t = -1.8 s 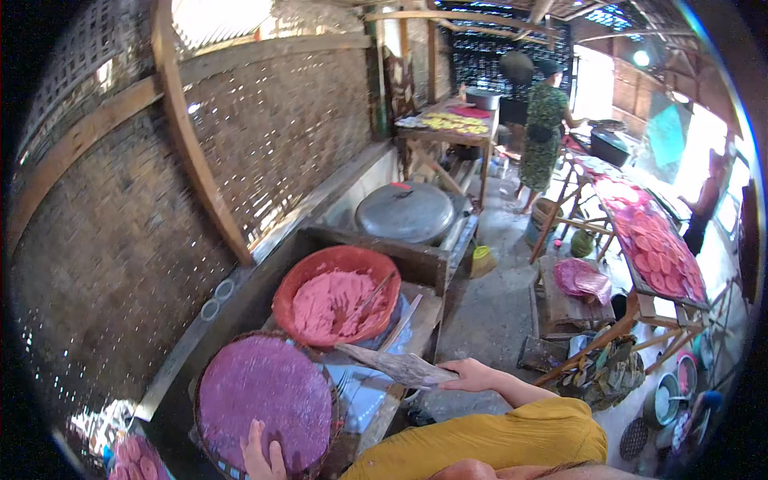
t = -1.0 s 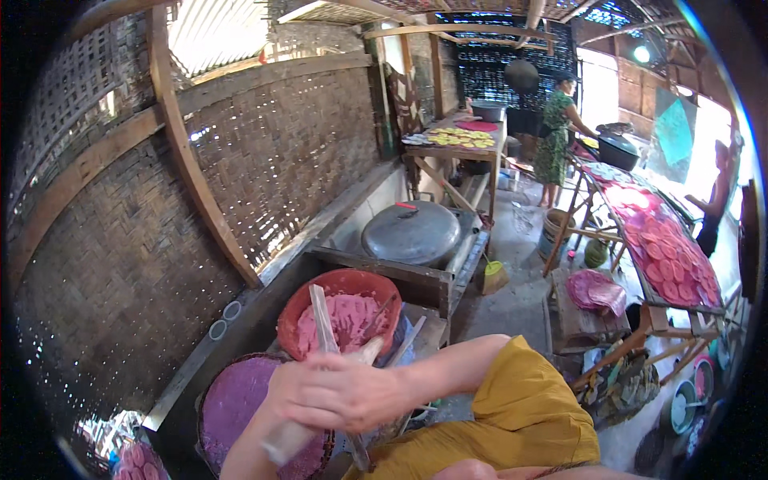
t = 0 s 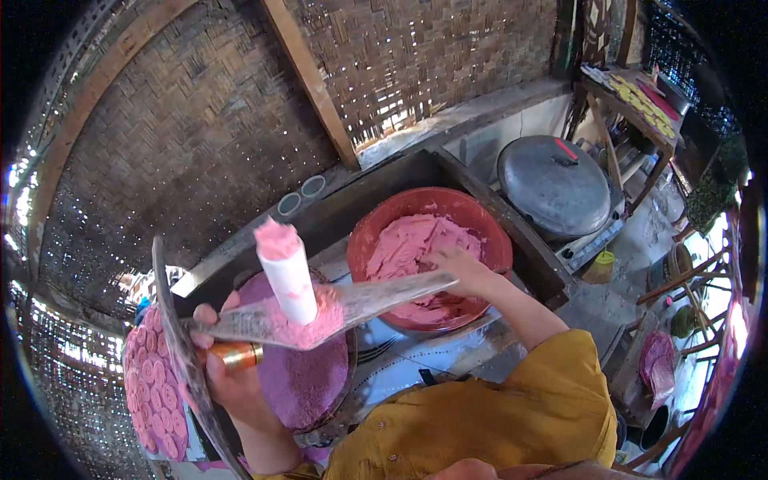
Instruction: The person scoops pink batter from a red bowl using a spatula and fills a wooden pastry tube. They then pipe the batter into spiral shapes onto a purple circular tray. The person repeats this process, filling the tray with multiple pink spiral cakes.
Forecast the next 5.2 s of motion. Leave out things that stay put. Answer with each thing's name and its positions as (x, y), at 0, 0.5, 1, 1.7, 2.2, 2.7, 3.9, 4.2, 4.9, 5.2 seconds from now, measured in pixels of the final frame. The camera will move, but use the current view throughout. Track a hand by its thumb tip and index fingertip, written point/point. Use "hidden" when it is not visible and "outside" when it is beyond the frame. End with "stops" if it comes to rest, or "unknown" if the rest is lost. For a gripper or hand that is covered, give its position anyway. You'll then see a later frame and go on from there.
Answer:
wooden press handle with brass tube: (192, 358) (278, 366) (278, 362) (293, 340) (364, 322) (320, 308) (322, 298) (346, 315) (331, 308) (344, 298)
wooden handle with white plunger: (306, 317) (329, 325) (325, 321) (350, 339) (387, 327) (362, 337) (369, 325) (374, 326) (372, 329) (383, 307)
batter spatula: (432, 263) (474, 298) (471, 304) (479, 256) (402, 288) (416, 280) (410, 264) (407, 272) (401, 300) (364, 287)
left hand: (209, 362)/(208, 336) (308, 360)/(277, 333) (299, 339)/(276, 319) (318, 342)/(314, 322) (384, 318)/(367, 288) (337, 304)/(327, 282) (339, 292)/(325, 271) (358, 308)/(346, 289) (346, 304)/(332, 285) (334, 280)/(328, 264)
right hand: (432, 282)/(429, 260) (493, 294)/(494, 293) (487, 305)/(486, 299) (509, 265)/(495, 261) (440, 277)/(411, 248) (478, 241)/(477, 228) (437, 257)/(431, 230) (440, 260)/(440, 232) (447, 270)/(444, 268) (390, 290)/(389, 270)

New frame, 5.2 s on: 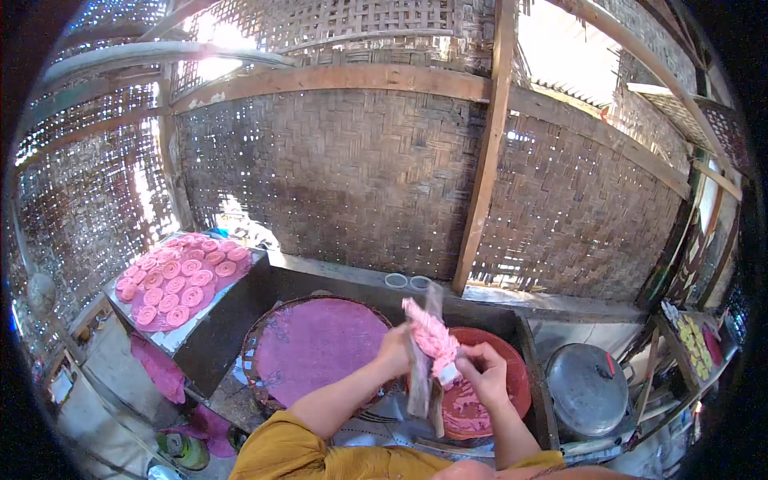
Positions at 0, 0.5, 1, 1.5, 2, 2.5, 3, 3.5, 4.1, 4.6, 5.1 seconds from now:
wooden press handle with brass tube: (419, 354) (414, 345) (417, 353) (336, 322) (318, 362) (317, 362) (317, 362) (287, 345) (314, 363) (306, 362) (280, 342)
wooden handle with white plunger: (437, 378) (430, 381) (431, 388) (409, 379) (402, 377) (382, 372) (327, 361) (357, 347) (343, 337) (329, 344) (298, 329)
batter spatula: (451, 349) (466, 362) (470, 374) hidden hidden hidden (480, 414) stops
left hand: (425, 339)/(426, 328) (422, 339)/(419, 327) (418, 339)/(412, 337) (368, 347)/(371, 330) (326, 379)/(334, 343) (321, 387)/(325, 357) (319, 401)/(330, 369) (272, 358)/(311, 311) (291, 292)/(304, 269) (273, 289)/(281, 292) (236, 271)/(243, 277)
right hand: (459, 365)/(466, 354) (469, 373)/(482, 363) (465, 385)/(477, 377) (462, 381)/(411, 387) (418, 379)/(392, 380) (360, 388)/(407, 334) (315, 417)/(315, 365) (352, 411)/(334, 385) (365, 384)/(369, 386) (362, 382)/(373, 383) (347, 392)/(366, 373)

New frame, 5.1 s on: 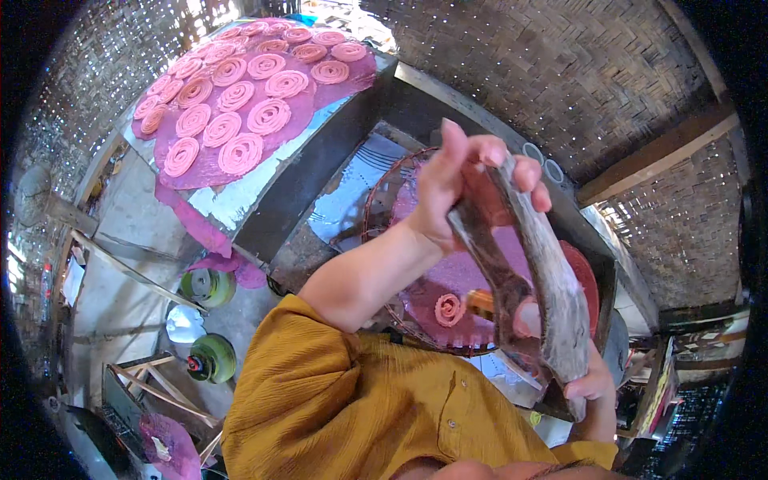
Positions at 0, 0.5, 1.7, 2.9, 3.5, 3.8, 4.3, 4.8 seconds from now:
wooden press handle with brass tube: (506, 302) (516, 307) (503, 283) (521, 278) (522, 282) (498, 279) (478, 252) (465, 244)
wooden handle with white plunger: (559, 306) (569, 317) (532, 306) (553, 300) (555, 305) (540, 296) (520, 246) (504, 228)
left hand: (435, 122)/(485, 162) (417, 127)/(477, 162) (460, 262)/(469, 262) (425, 311)/(436, 290) (432, 327)/(441, 305) (467, 234)/(487, 207) (419, 93)/(476, 97) (407, 104)/(429, 86)
right hand: (569, 396)/(548, 328) (570, 408)/(556, 353) (536, 378)/(539, 316) (547, 371)/(540, 323) (551, 377)/(541, 331) (542, 375)/(523, 327) (543, 291)/(502, 296) (529, 290)/(507, 281)

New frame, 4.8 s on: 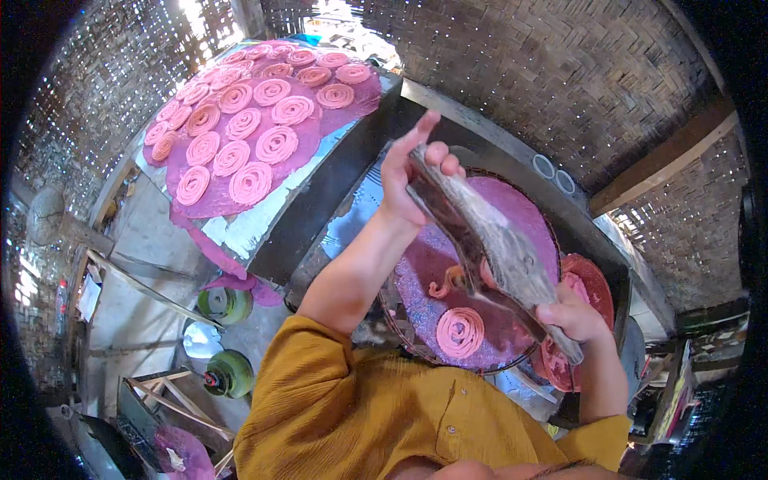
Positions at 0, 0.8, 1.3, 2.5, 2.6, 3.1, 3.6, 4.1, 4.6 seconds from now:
wooden press handle with brass tube: (470, 271) (463, 264) (479, 290) (497, 256) (497, 256) (483, 231) (452, 219) (465, 214) (461, 195)
wooden handle with white plunger: (509, 254) (506, 264) (519, 287) (528, 263) (528, 263) (523, 220) (473, 200) (493, 197) (494, 182)
left hand: (408, 132)/(429, 112) (374, 107)/(407, 71) (394, 131)/(433, 110) (443, 270)/(431, 260) (444, 275)/(435, 258) (396, 64)/(468, 58) (378, 101)/(413, 92) (388, 91)/(403, 70) (383, 65)/(398, 42)
right hand: (535, 314)/(515, 303) (540, 350)/(532, 321) (540, 364)/(536, 340) (538, 326)/(530, 308) (538, 326)/(530, 308) (552, 257)/(515, 277) (501, 226)/(494, 259) (519, 234)/(525, 259) (526, 237)/(532, 254)

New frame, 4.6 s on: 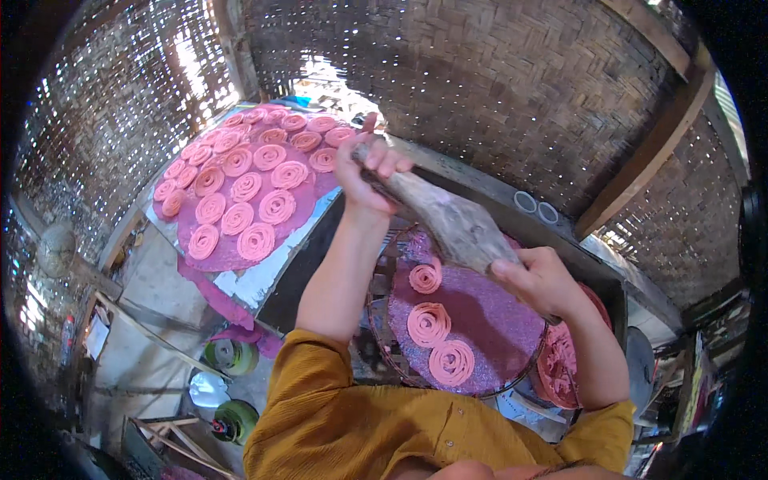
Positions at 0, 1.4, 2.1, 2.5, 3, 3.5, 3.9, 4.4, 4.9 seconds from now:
wooden press handle with brass tube: (434, 242) (398, 251) (427, 252) (472, 265) (513, 281) (566, 367) (547, 406) (582, 364) (533, 333)
wooden handle with white plunger: (461, 228) (422, 240) (454, 247) (502, 261) (541, 279) (652, 341) (617, 432) (635, 371) (553, 366)
left hand: (361, 138)/(372, 116) (379, 231)/(387, 237) (393, 272)/(391, 280) (411, 285)/(403, 290) (457, 288)/(458, 255) (564, 350)/(575, 338) (526, 407)/(536, 392) (597, 369)/(613, 330) (535, 351)/(544, 309)
right hand: (495, 271)/(507, 284) (451, 278)/(454, 283) (480, 290)/(472, 296) (519, 307)/(505, 314) (551, 336)/(528, 333) (619, 366)/(667, 339) (604, 439)/(645, 399) (641, 404)/(661, 381) (570, 384)/(572, 383)

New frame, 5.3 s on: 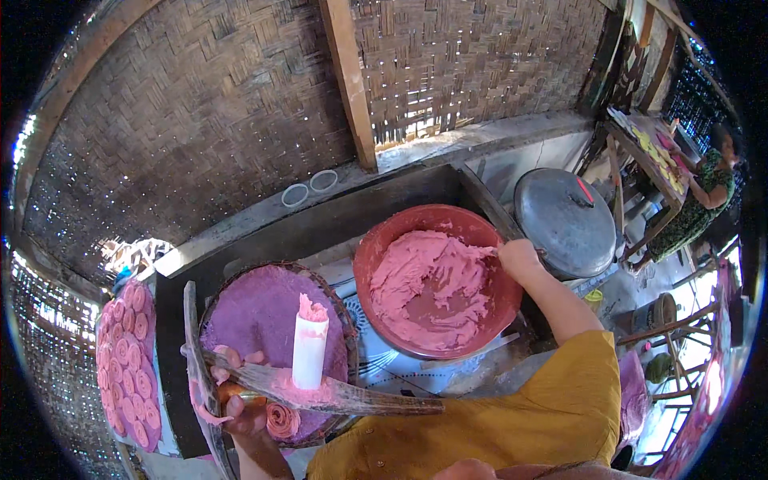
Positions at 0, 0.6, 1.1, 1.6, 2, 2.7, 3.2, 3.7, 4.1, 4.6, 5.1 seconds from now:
wooden press handle with brass tube: (210, 390) (208, 387) (224, 397) (362, 374) (360, 368) (367, 355) (313, 338) (317, 308) (360, 339) (355, 333) (309, 300)
wooden handle with white plunger: (307, 389) (306, 389) (315, 398) (375, 357) (373, 352) (379, 350) (346, 368) (361, 344) (376, 343) (379, 352) (363, 342)
batter spatula: (482, 253) (480, 292) (484, 295) (470, 336) (416, 363) (426, 348) (448, 308) (428, 313) (440, 323) (417, 355) (432, 305)
left hand: (242, 402)/(222, 368) (239, 406)/(220, 369) (254, 390)/(249, 369) (386, 374)/(374, 337) (380, 368)/(368, 337) (383, 357)/(373, 325) (344, 333)/(343, 308) (351, 306)/(349, 283) (377, 339)/(366, 310) (368, 336)/(364, 310) (319, 297)/(318, 279)
right hand: (505, 254)/(508, 253) (499, 291)/(496, 284) (508, 308)/(504, 301) (506, 382)/(487, 356) (420, 421)/(393, 408) (459, 403)/(448, 401) (493, 369)/(503, 350) (456, 361)/(462, 329) (479, 375)/(496, 339) (443, 406)/(412, 412) (445, 347)/(456, 325)

